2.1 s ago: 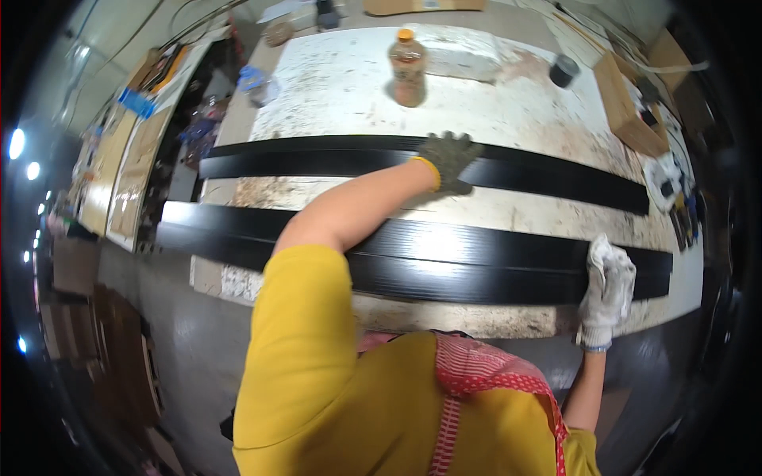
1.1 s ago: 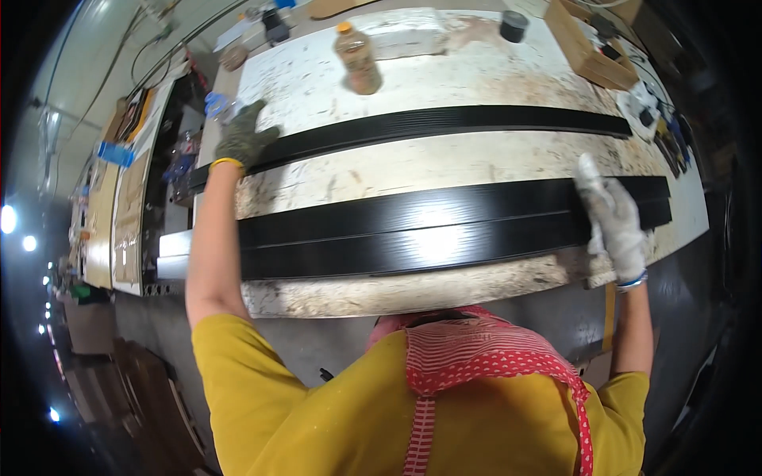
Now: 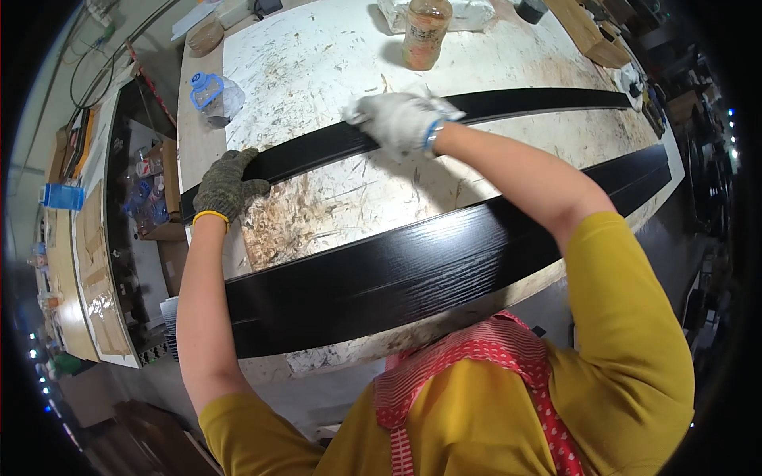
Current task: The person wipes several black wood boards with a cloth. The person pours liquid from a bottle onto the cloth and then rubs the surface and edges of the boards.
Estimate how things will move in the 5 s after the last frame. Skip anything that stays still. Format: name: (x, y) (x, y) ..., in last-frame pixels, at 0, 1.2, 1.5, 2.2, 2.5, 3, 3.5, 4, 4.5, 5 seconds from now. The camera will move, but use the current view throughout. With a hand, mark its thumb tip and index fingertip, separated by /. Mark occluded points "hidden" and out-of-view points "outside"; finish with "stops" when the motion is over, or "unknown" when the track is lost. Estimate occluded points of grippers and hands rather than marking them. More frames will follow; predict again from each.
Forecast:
white wiping cloth: (371, 113) (575, 114) (569, 104) (564, 97) (556, 90) (536, 100) (548, 94) (527, 104) (564, 98) (557, 98)
left hand: (264, 190)/(253, 152) (276, 172)/(263, 144) (374, 117)/(356, 117) (359, 119)/(353, 118) (361, 119)/(354, 118) (360, 121)/(352, 118) (360, 120)/(353, 118) (353, 120)/(345, 121) stops
right hand: (387, 137)/(376, 115) (573, 123)/(573, 112) (560, 87)/(566, 86) (550, 115)/(549, 105) (552, 116)/(548, 95) (546, 112)/(543, 98) (550, 116)/(546, 96) (542, 130)/(531, 105) (553, 105)/(558, 98) (546, 98)/(550, 94)

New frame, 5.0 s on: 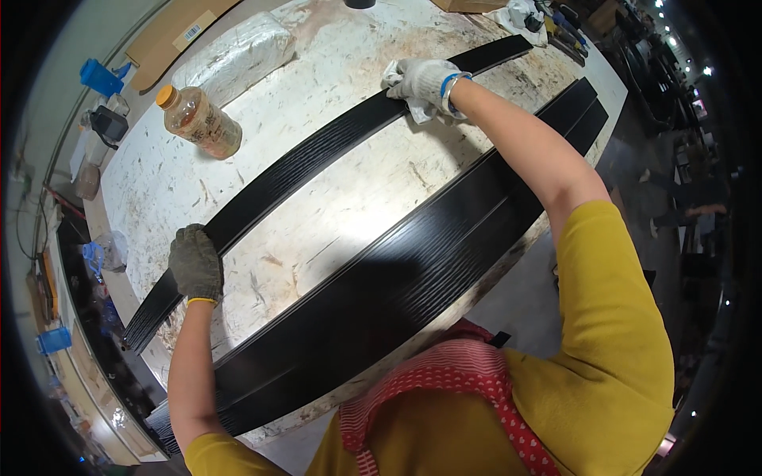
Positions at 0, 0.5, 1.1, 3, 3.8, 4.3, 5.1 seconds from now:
white wiping cloth: (407, 89) (476, 68) (367, 112) (525, 150) (429, 197) (500, 135) (585, 98)
left hand: (200, 234)/(198, 233) (203, 229)/(203, 228) (195, 251)/(195, 244) (249, 402)/(204, 363) (380, 335)/(344, 270) stops
right hand: (389, 98)/(399, 87) (469, 82)/(473, 73) (360, 117)/(357, 97) (502, 165)/(504, 169) (439, 231)/(430, 227) (491, 151)/(492, 160) (590, 100)/(588, 96)

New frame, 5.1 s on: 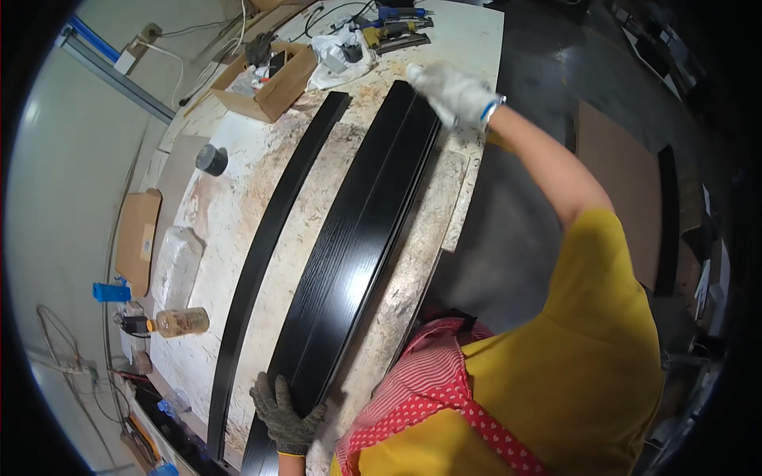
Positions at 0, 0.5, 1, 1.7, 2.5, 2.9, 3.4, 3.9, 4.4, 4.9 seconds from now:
white wiping cloth: (429, 86) (385, 162) (371, 167) (316, 237) (252, 458) (250, 457) (287, 375) (271, 467) (223, 370) (166, 310)
left hand: (324, 404)/(278, 376) (323, 403)/(277, 375) (330, 397)/(281, 369) (246, 470)/(236, 467) outside outside/(233, 474) outside (247, 467)/(234, 460) (258, 467)/(244, 462) (260, 468)/(245, 465)
right hand: (433, 83)/(434, 78) (368, 218)/(374, 221) (348, 202)/(344, 191) (319, 250)/(310, 233) (275, 469)/(274, 467) (275, 470)/(272, 467) (290, 382)/(283, 378) outside (199, 356)/(203, 344) (171, 316)/(163, 309)

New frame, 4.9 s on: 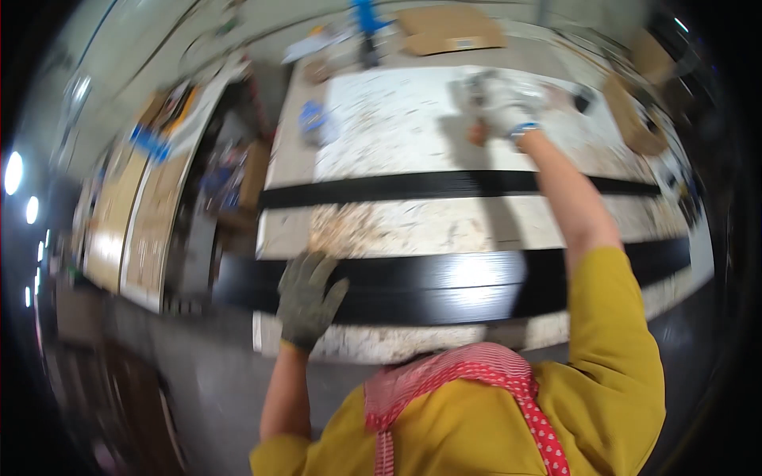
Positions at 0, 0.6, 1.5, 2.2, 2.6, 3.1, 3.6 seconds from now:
white wiping cloth: (488, 93) (501, 132) (499, 206) (523, 233) (678, 280) (679, 266) (678, 247)
plastic bottle with orange cap: (480, 124) (479, 142) (449, 191) (407, 98) (440, 103) stops
left hand: (345, 282)/(335, 259) (459, 184)/(448, 127) (420, 211)/(440, 160) (422, 93)/(410, 76) (438, 183)/(420, 136) (427, 323)/(437, 256) (432, 325)/(443, 262)
right hand: (487, 101)/(485, 88) (498, 117)/(496, 102) (525, 171)/(501, 171) (554, 226)/(533, 216) (686, 280)/(677, 260) (666, 259)/(667, 261) (662, 243)/(663, 241)

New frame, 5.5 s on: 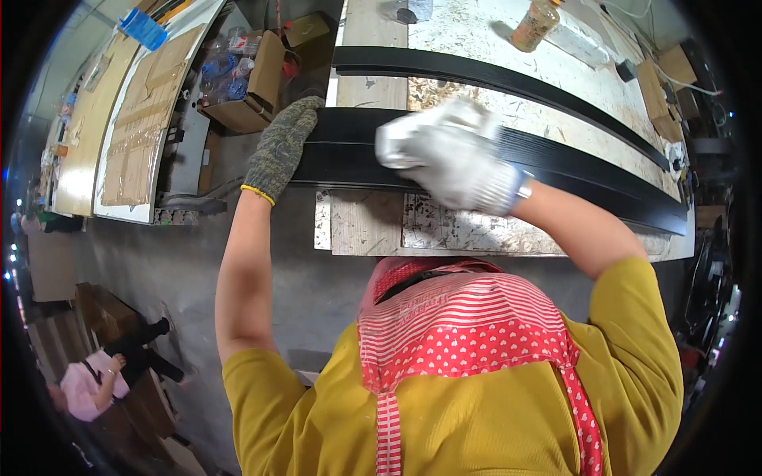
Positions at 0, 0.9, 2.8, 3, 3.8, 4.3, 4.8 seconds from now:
white wiping cloth: (435, 131) (417, 81) (313, 99) (334, 84) (322, 66) (397, 52) (428, 127)
left hand: (307, 119)/(313, 106) (515, 154)/(504, 110) (529, 168)/(533, 153) (513, 170)/(510, 127) (508, 166)/(496, 121) (508, 169)/(494, 123) (371, 116)/(373, 103)
right hand: (407, 161)/(413, 151) (422, 109)/(406, 92) (298, 127)/(297, 122) (335, 75)/(333, 78) (317, 70)/(317, 66) (395, 20)/(408, 2) (446, 169)/(434, 153)

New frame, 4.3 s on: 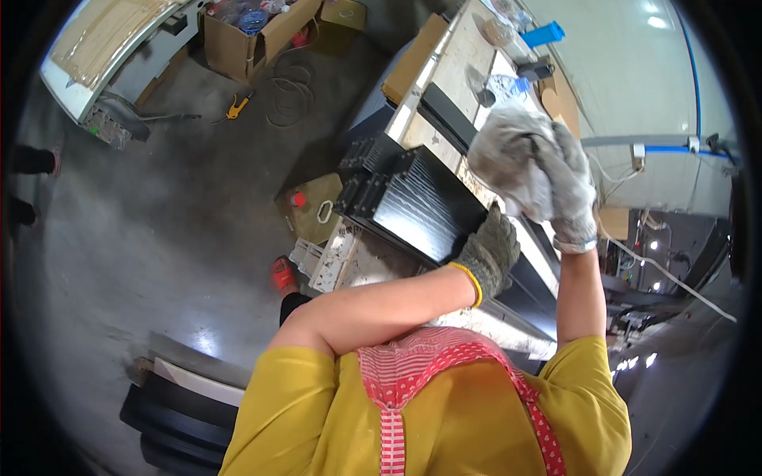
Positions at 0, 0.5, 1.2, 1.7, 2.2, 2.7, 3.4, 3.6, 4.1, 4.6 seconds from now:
white wiping cloth: (510, 155) (486, 226) (562, 324) (561, 337) (563, 336) (565, 334) (579, 325) hidden hidden hidden
long black wood board: (524, 264) (524, 264) (524, 264) (524, 264) (524, 264) (524, 264) (524, 264) (524, 264) (524, 286) (539, 287)
left hand: (509, 281)/(513, 241) (441, 182)/(443, 167) (498, 266)/(511, 234) (500, 260)/(503, 225) (535, 299)/(545, 278) (530, 296)/(537, 275) (529, 301)/(536, 279) (539, 302)/(541, 282) (541, 308)/(541, 282) (547, 303)/(549, 288)
right hand: (545, 145)/(547, 128) (481, 267)/(475, 248) (558, 314)/(553, 316) (559, 324)/(557, 326) (560, 323)/(558, 323) (566, 329)/(563, 331) (583, 323)/(581, 320) (568, 328)/(572, 325) (562, 319)/(565, 313) (571, 321)/(573, 314)

